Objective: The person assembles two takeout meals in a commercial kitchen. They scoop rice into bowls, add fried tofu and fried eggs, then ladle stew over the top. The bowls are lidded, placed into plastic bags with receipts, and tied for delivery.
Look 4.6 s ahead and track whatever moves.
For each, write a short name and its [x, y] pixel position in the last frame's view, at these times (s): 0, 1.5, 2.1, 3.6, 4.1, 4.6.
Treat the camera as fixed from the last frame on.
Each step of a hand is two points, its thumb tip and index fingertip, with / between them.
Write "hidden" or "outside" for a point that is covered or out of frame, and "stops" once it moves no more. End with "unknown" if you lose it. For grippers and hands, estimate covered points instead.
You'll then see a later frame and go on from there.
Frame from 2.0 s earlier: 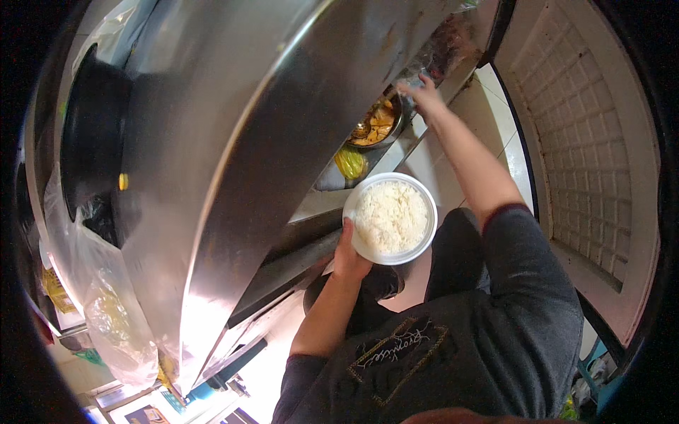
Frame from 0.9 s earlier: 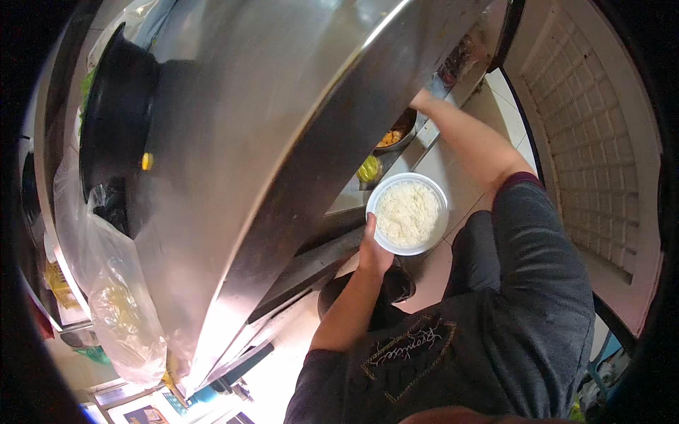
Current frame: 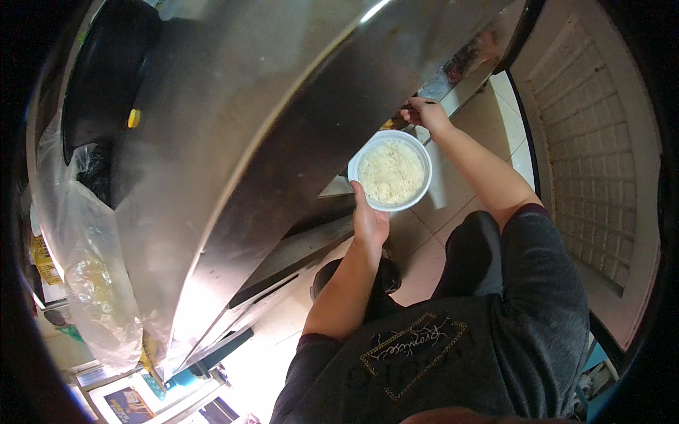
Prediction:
white bowl of rice: [389, 171] [389, 155] [390, 152] outside outside outside
dark-handled serving utensil: [412, 106] [407, 101] [419, 92] hidden hidden hidden
wooden chopsticks: hidden hidden hidden hidden [93, 377] [98, 340]
portion of fried tofu: hidden [386, 152] [389, 147] outside outside outside
left hand: [352, 183]/[371, 170] [355, 174]/[371, 163] [357, 169]/[373, 158] outside outside outside
right hand: [411, 100]/[404, 104] [414, 94]/[411, 99] [427, 82]/[416, 88] unknown

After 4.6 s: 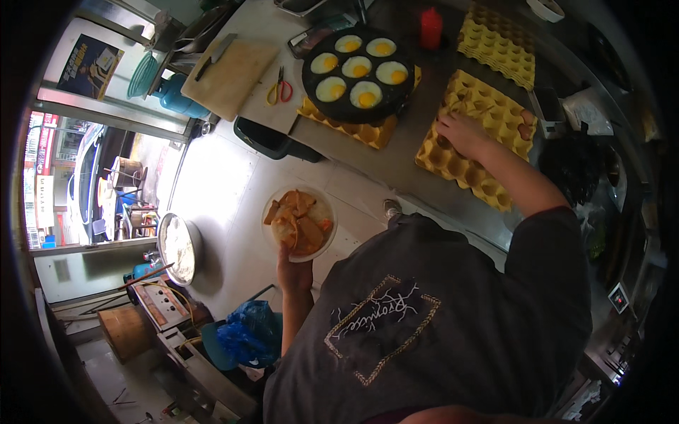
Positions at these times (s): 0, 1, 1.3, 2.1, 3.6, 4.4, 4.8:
white bowl of rice: [300, 223] hidden hidden [285, 181] [285, 189] stops
wooden chopsticks: [467, 109] [400, 43] [423, 61] [395, 26] [384, 53] [376, 21] [374, 33]
fried egg: [392, 73] [392, 73] [398, 80] [405, 81] stops
fried egg: [381, 48] [381, 48] [381, 48] [383, 46] [394, 54] stops
fried egg: [356, 67] [356, 67] [356, 67] [356, 67] [368, 76] stops
portion of fried tofu: [298, 220] hidden hidden [284, 180] [283, 187] [283, 189] [282, 192]
right hand: [449, 136]/[442, 130] [408, 47]/[404, 44] [443, 48]/[439, 46] [407, 27]/[402, 25] [405, 40]/[400, 38] [377, 16]/[374, 16] [396, 24]/[393, 21]

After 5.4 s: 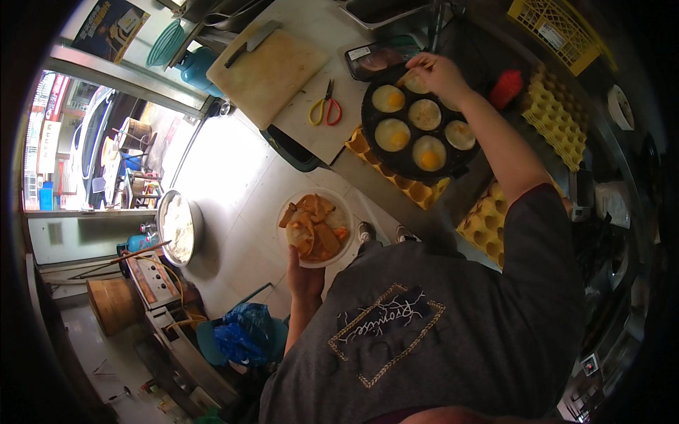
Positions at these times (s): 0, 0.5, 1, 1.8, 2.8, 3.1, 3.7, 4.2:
white bowl of rice: [313, 229] [315, 231] [318, 231] [322, 233] [330, 230] [368, 224] [515, 330] [528, 400]
wooden chopsticks: [412, 73] [413, 78] [420, 100] [451, 127] [495, 175] [524, 214] hidden hidden
portion of fried tofu: [311, 227] [312, 229] [316, 230] [319, 232] [328, 229] [366, 223] [516, 329] [529, 399]
right hand: [414, 68]/[409, 66] [431, 68]/[426, 64] [423, 94]/[417, 94] [458, 121]/[450, 117] [505, 186]/[501, 178] [513, 235]/[510, 223] [498, 368]/[502, 362] [485, 417]/[487, 415]

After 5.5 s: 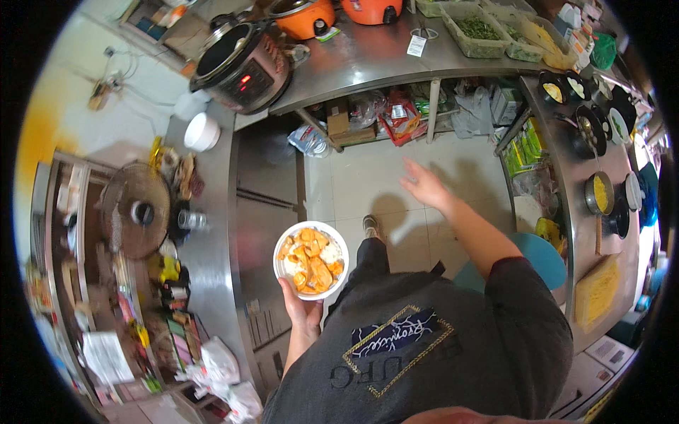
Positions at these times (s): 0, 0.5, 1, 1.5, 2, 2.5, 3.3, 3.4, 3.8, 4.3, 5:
white bowl of rice: [311, 260] [329, 102] [343, 64] [356, 50] [359, 44] [354, 43] [355, 42] [355, 43] [352, 41] [350, 44] [340, 41]
metal kitchen scissors: [424, 31] [424, 31] [422, 28] [413, 29] [376, 32] [371, 29] [367, 22] [368, 22] [358, 22] [362, 20] [417, 22]
portion of fried tofu: [309, 260] [328, 101] [342, 64] [355, 49] [358, 44] [353, 43] [356, 42] [355, 43] [352, 41] [348, 45] [341, 41]
left hand: [279, 278]/[300, 262] [296, 102]/[316, 102] [316, 65]/[328, 69] [334, 52]/[345, 54] [340, 49]/[346, 51] [336, 49]/[341, 51] [337, 50]/[342, 49] [336, 51]/[341, 50] [334, 49]/[339, 49] [323, 52]/[341, 50] [316, 46]/[333, 43]
right hand: [400, 181]/[406, 159] [404, 68]/[415, 60] [417, 43]/[423, 37] [420, 42]/[426, 41] [385, 43]/[401, 41] [381, 37]/[396, 36] [370, 30]/[388, 32] [373, 29]/[390, 30] [357, 30]/[380, 36] [374, 26]/[386, 19] [423, 27]/[432, 29]

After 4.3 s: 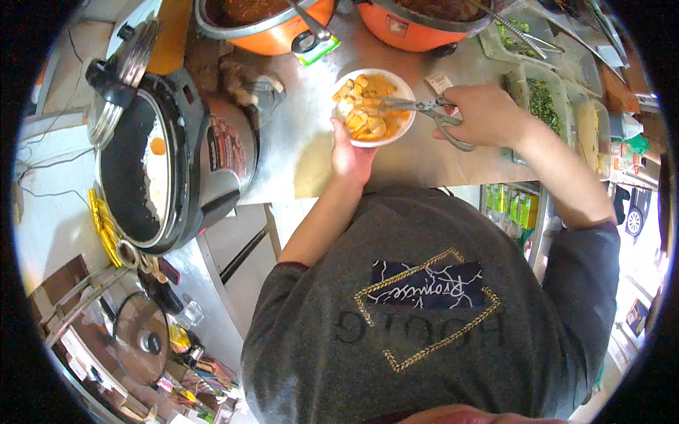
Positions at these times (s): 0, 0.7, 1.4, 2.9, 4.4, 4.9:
white bowl of rice: [373, 107] [360, 104] hidden [381, 93] [345, 124] [351, 119]
metal kitchen scissors: [424, 107] [493, 102] [458, 78] [461, 106] [508, 96] [508, 96]
long-handled metal ladle: [499, 20] [499, 20] [499, 20] [499, 20] [479, 6] outside
portion of fried tofu: [370, 107] [361, 105] hidden [380, 94] [345, 125] [349, 119]
right hand: [444, 135]/[461, 112] [497, 124]/[501, 114] [475, 100]/[483, 84] [476, 137]/[482, 118] [499, 22]/[489, 10] outside

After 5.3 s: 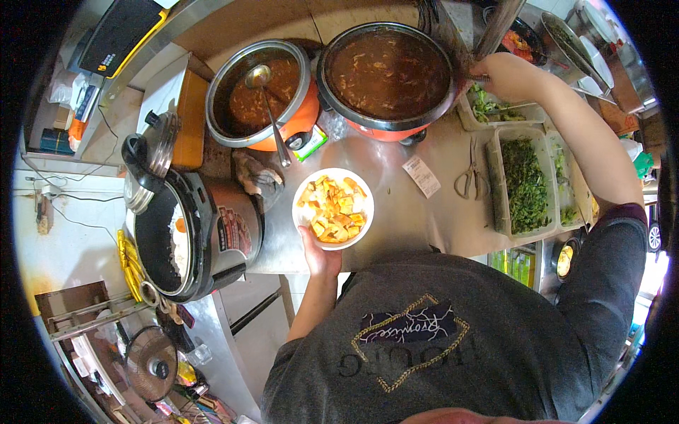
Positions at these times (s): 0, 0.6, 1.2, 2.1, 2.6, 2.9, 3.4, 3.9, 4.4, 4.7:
white bowl of rice: [333, 209] [340, 202] [342, 151] [349, 86] [343, 111] [353, 182] [337, 187] [333, 185] [331, 183] [329, 180]
long-handled metal ladle: [467, 77] [429, 81] [429, 75] [418, 72] [429, 53] [413, 60] [424, 104] [442, 127] [444, 130] [438, 132]
portion of fried tofu: [332, 209] [340, 202] [344, 152] [355, 96] [348, 122] [358, 191] [342, 195] [338, 192] [335, 191] [333, 187]
left hand: [300, 225]/[317, 207] [303, 217]/[319, 199] [302, 173]/[320, 156] [304, 102]/[329, 89] [300, 136]/[324, 117] [304, 199]/[334, 182] [292, 212]/[320, 193] [288, 210]/[315, 190] [286, 209]/[311, 186] [287, 205]/[311, 184]
right hand: [490, 84]/[472, 71] [492, 102]/[473, 88] [488, 98]/[473, 84] [510, 135]/[491, 105] [501, 112]/[487, 88] [474, 100]/[456, 75] [489, 132]/[470, 113] [518, 180]/[501, 155] [512, 185]/[497, 159] [512, 190]/[497, 165]

